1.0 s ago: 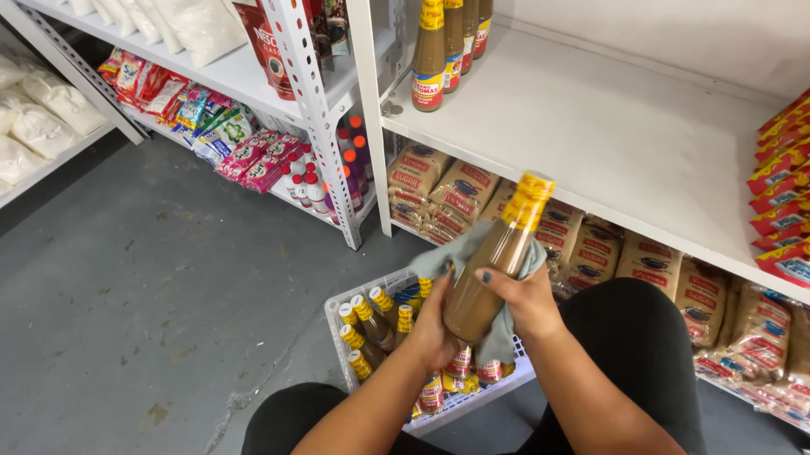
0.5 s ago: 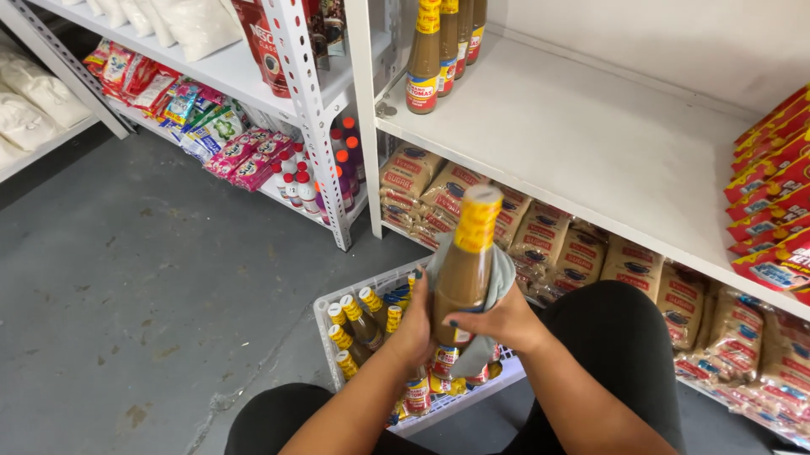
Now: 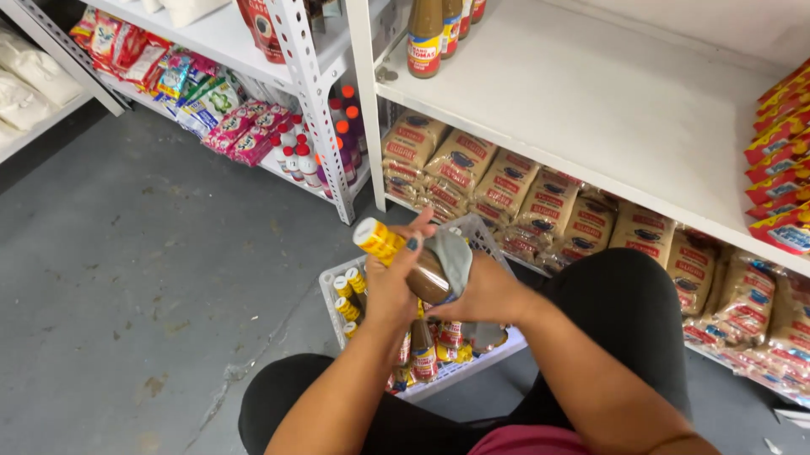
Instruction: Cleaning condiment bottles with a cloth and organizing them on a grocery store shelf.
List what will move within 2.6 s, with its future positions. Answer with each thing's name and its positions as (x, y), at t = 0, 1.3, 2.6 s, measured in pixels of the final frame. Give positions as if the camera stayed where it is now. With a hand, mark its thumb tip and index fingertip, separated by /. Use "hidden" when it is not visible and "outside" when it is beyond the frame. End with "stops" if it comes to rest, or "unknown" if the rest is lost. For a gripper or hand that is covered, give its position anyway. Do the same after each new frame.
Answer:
brown sauce bottle with yellow neck: (411, 265) (428, 243) outside
gray cleaning cloth: (453, 263) (584, 248) (532, 67)
left hand: (417, 242)/(412, 238) (441, 242)/(444, 231) (524, 2)/(494, 8)
right hand: (435, 315)/(429, 250) (501, 253)/(504, 224) (504, 8)/outside

